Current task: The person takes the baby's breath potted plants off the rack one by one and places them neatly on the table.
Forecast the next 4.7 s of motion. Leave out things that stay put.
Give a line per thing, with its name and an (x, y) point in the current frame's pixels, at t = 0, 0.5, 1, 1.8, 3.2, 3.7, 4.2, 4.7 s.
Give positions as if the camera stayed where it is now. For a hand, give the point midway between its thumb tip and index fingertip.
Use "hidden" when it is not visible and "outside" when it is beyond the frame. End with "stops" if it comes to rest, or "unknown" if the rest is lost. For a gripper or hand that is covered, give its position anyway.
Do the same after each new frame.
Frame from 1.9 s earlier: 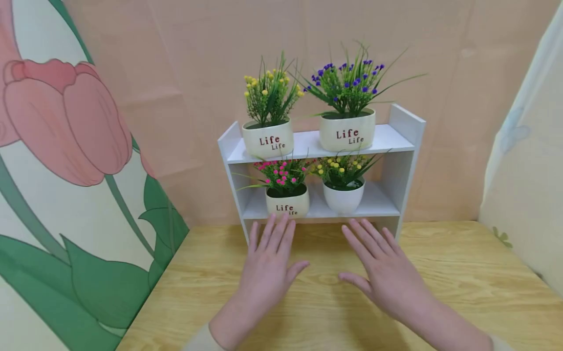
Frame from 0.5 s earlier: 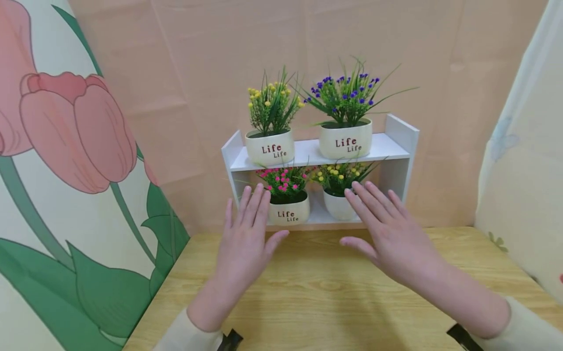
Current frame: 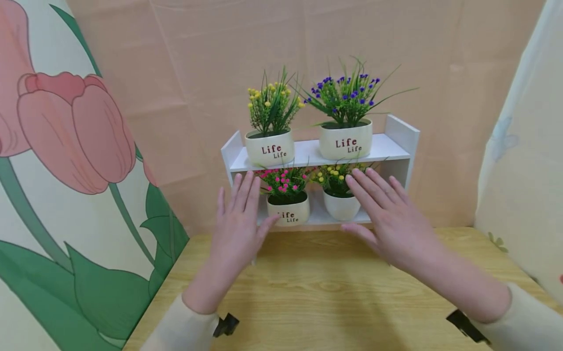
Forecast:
left hand: (278, 196) (270, 181) (269, 175) (269, 175) unknown
right hand: (354, 203) (361, 189) (371, 175) (376, 139) (357, 126) (357, 124) (357, 123) (365, 126)

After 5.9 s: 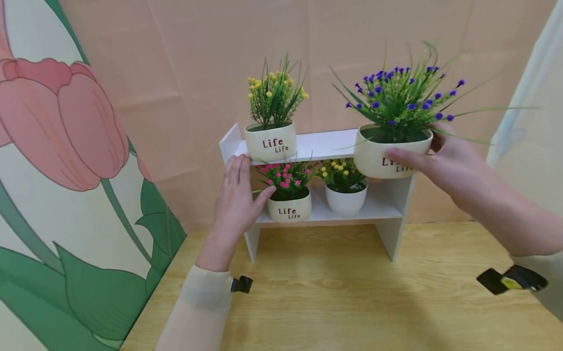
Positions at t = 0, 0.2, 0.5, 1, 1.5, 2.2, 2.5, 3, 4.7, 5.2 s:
purple baby's breath in oval cream Life pot: (395, 132) (398, 136) (400, 142) (404, 155) (401, 172) (387, 187) (383, 190) (372, 198) (426, 252) (435, 258)
right hand: (404, 132) (410, 138) (412, 145) (418, 158) (424, 174) (398, 190) (395, 191) (386, 198) (439, 260) unknown

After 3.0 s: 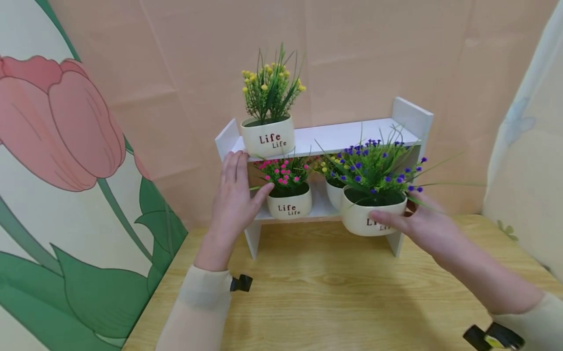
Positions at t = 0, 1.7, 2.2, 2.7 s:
purple baby's breath in oval cream Life pot: (374, 194) (430, 248) (439, 254) (449, 261)
right hand: (388, 194) (444, 256) unknown

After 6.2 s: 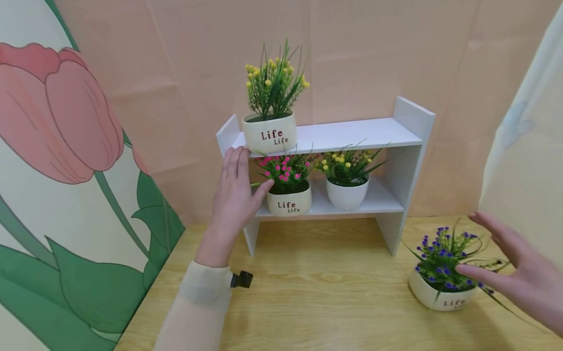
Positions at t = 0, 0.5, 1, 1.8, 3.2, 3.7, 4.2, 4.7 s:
right hand: (478, 240) (417, 226) (378, 217) (367, 208) (344, 165) (312, 134) (298, 116) (289, 116)

